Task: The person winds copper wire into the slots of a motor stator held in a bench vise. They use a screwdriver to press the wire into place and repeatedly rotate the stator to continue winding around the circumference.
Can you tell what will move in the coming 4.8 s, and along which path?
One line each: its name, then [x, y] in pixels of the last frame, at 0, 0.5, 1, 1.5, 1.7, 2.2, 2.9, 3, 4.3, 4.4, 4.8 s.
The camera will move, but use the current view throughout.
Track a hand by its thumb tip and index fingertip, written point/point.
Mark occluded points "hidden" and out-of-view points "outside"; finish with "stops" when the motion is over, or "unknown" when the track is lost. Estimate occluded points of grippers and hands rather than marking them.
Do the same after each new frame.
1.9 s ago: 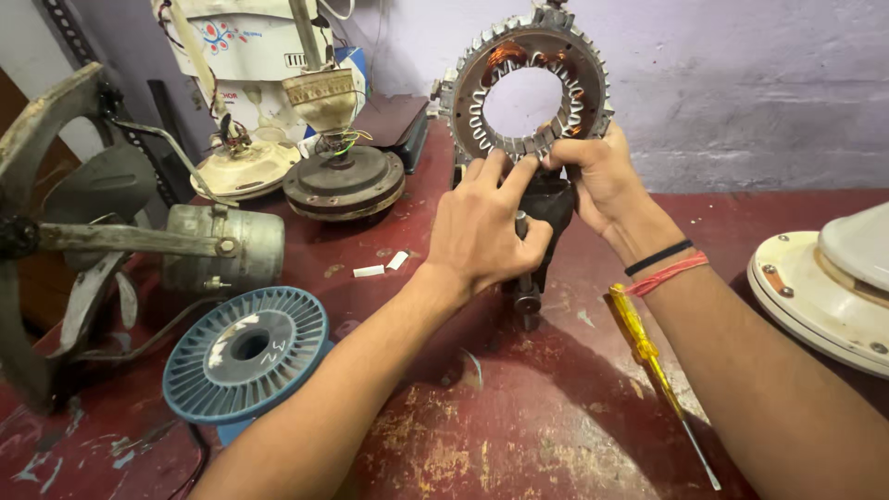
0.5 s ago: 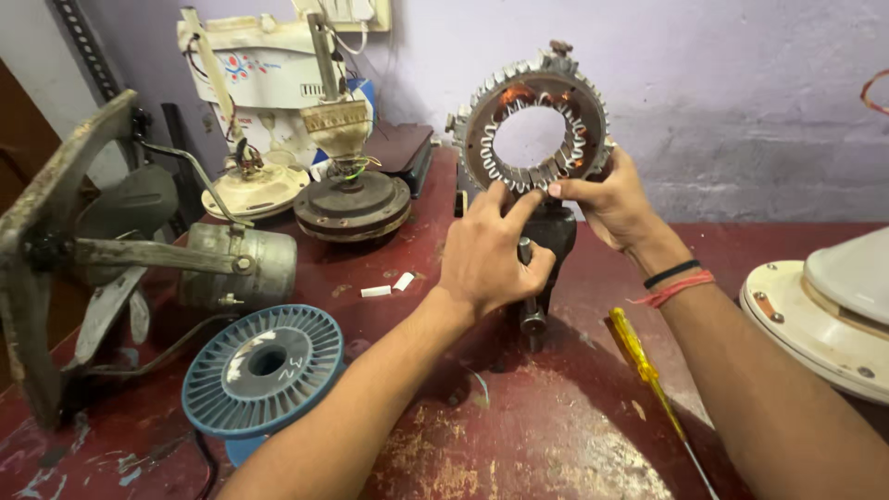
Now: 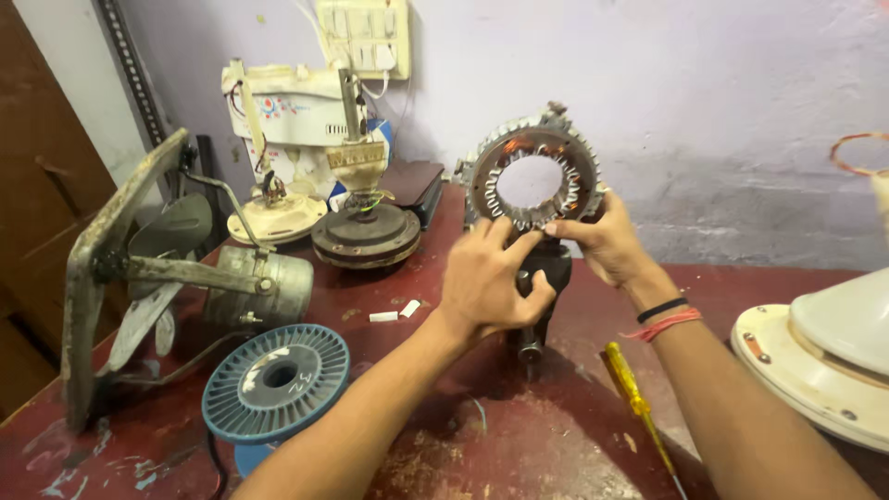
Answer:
blue spool of copper wire: [276, 389] [276, 389] [276, 389] [359, 398] [389, 334] [477, 199] [451, 78] [458, 86] [369, 305] [373, 305] [405, 331]
left hand: [542, 274]/[541, 225] [516, 145]/[532, 136] [442, 144]/[450, 123] [423, 132]/[440, 126] [453, 207]/[434, 185] [475, 137]/[481, 133] [387, 62]/[402, 54] [408, 60]/[412, 39] [385, 293]/[398, 239] [385, 299]/[404, 243] [404, 322]/[431, 280]
right hand: [550, 228]/[557, 190] [598, 213]/[615, 208] [425, 369]/[384, 316] [371, 375]/[355, 360] [430, 274]/[420, 251] [553, 141]/[553, 109] [518, 191]/[503, 185] [515, 189]/[503, 179] [864, 437]/[735, 413] [823, 463]/[698, 395] [612, 277]/[628, 334]

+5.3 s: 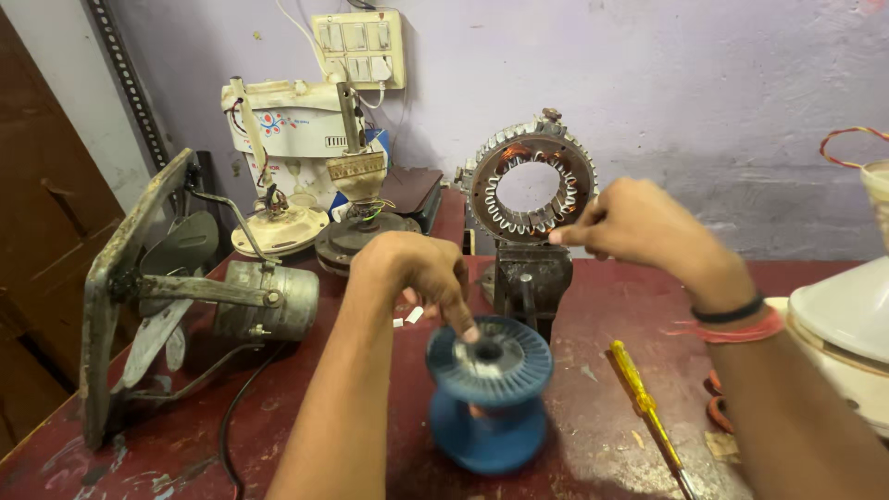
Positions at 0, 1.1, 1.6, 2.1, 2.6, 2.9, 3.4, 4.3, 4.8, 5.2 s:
blue spool of copper wire: [488, 392] [534, 434] stops
left hand: [465, 335]/[436, 316] [524, 253]/[540, 231] [519, 260]/[536, 236] [526, 238]/[539, 219] [551, 244]/[569, 224] [542, 244]/[566, 229] [551, 249]/[560, 229] [529, 282]/[537, 268] [551, 486]/outside [514, 259]/[523, 223]
right hand: [555, 238]/[591, 245] [566, 218]/[591, 162] [552, 228]/[555, 185] [556, 239]/[559, 180] [572, 271]/[598, 279] [578, 277]/[591, 286] [576, 223]/[574, 214] [572, 217]/[571, 223] [577, 220]/[578, 223] [578, 234]/[583, 234]

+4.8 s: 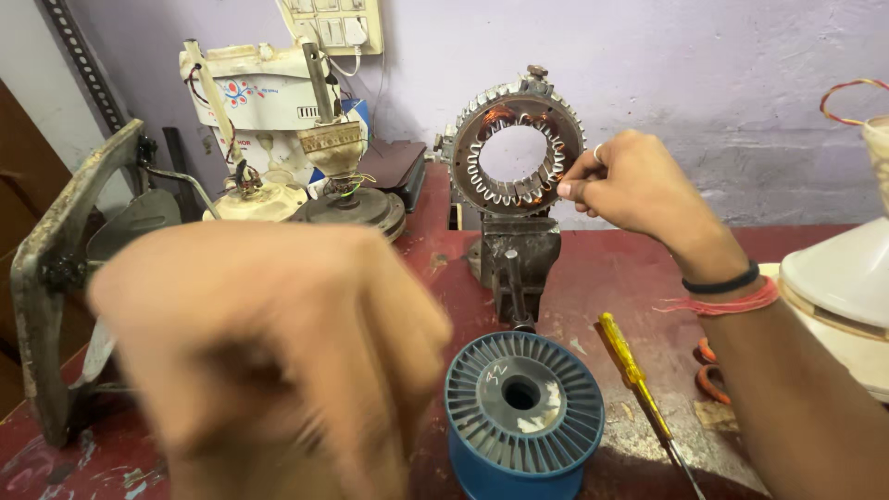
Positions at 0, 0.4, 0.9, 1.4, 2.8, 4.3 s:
left hand: outside [496, 227]/[507, 186] [533, 203]/[528, 192] [544, 235]/[540, 217] [534, 242]/[543, 248] [494, 247]/[520, 212]
right hand: [567, 185]/[568, 188] [568, 200]/[574, 200] [552, 186]/[553, 179] [572, 202]/[571, 216] [537, 198]/[542, 151] [537, 199]/[538, 157]

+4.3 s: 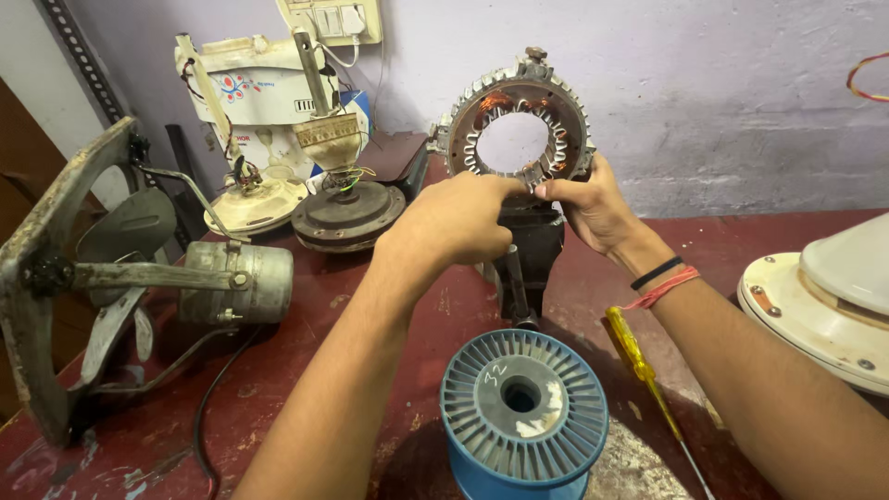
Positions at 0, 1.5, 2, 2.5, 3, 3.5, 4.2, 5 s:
left hand: [492, 241]/[520, 203] [532, 212]/[552, 189] [545, 220]/[537, 213] [534, 196]/[531, 175] [509, 170]/[496, 160] [509, 190]/[510, 168] [517, 201]/[517, 177] [507, 197]/[518, 169]
right hand: [538, 189]/[538, 145] [563, 235]/[546, 223] [547, 215]/[533, 202] [552, 155]/[541, 144] [538, 159]/[535, 148] [538, 162]/[537, 159] [535, 173]/[528, 161] [521, 191]/[511, 170]

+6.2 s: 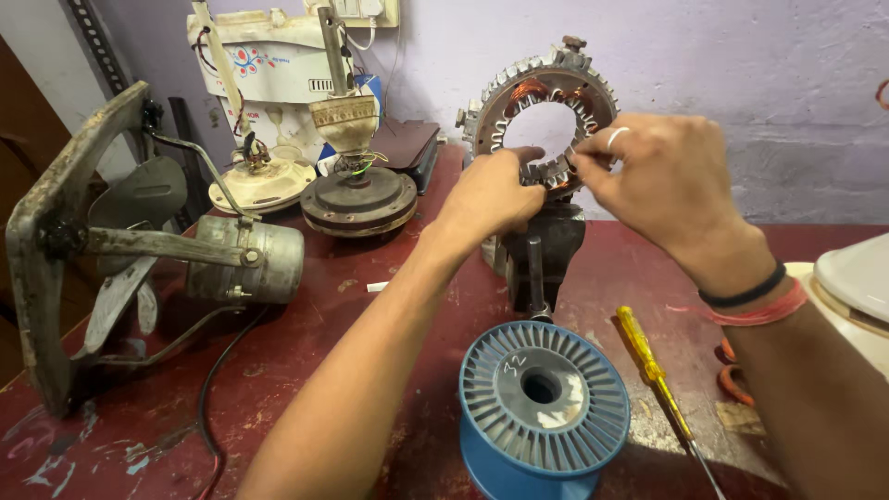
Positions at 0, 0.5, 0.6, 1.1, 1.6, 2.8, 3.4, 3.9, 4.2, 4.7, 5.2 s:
left hand: [526, 196]/[536, 159] [578, 184]/[566, 204] [563, 183]/[549, 198] [552, 193]/[545, 208] [554, 205]/[542, 221] [531, 163]/[534, 179] [542, 157]/[533, 156] [554, 158]/[544, 163] [543, 168]/[533, 160] [525, 183]/[536, 164] [517, 189]/[545, 171]
right hand: [576, 156]/[584, 155] [577, 177]/[571, 158] [594, 186]/[589, 161] [633, 147]/[619, 95] [570, 174]/[559, 123] [614, 142]/[564, 131] [695, 99]/[562, 123] [686, 90]/[565, 111] [682, 102]/[563, 119] [672, 105]/[559, 117] [658, 104]/[554, 120]

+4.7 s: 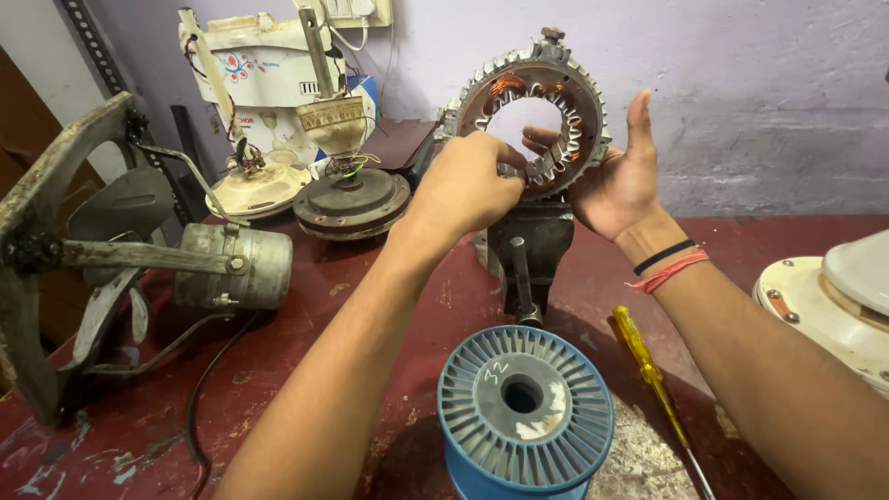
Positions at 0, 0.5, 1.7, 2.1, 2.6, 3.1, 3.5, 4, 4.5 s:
left hand: [508, 184]/[520, 163] [498, 190]/[529, 170] [506, 187]/[518, 149] [499, 164]/[529, 151] [382, 80]/[405, 77] [451, 125]/[502, 143] [442, 116]/[499, 122] [454, 117]/[512, 125] [447, 106]/[500, 107]
right hand: [658, 97]/[545, 113] [645, 96]/[540, 116] [643, 97]/[549, 119] [732, 35]/[718, 70] [496, 176]/[530, 194] [516, 190]/[530, 205] [535, 171]/[538, 187] [537, 170]/[544, 181] [534, 172]/[548, 177]

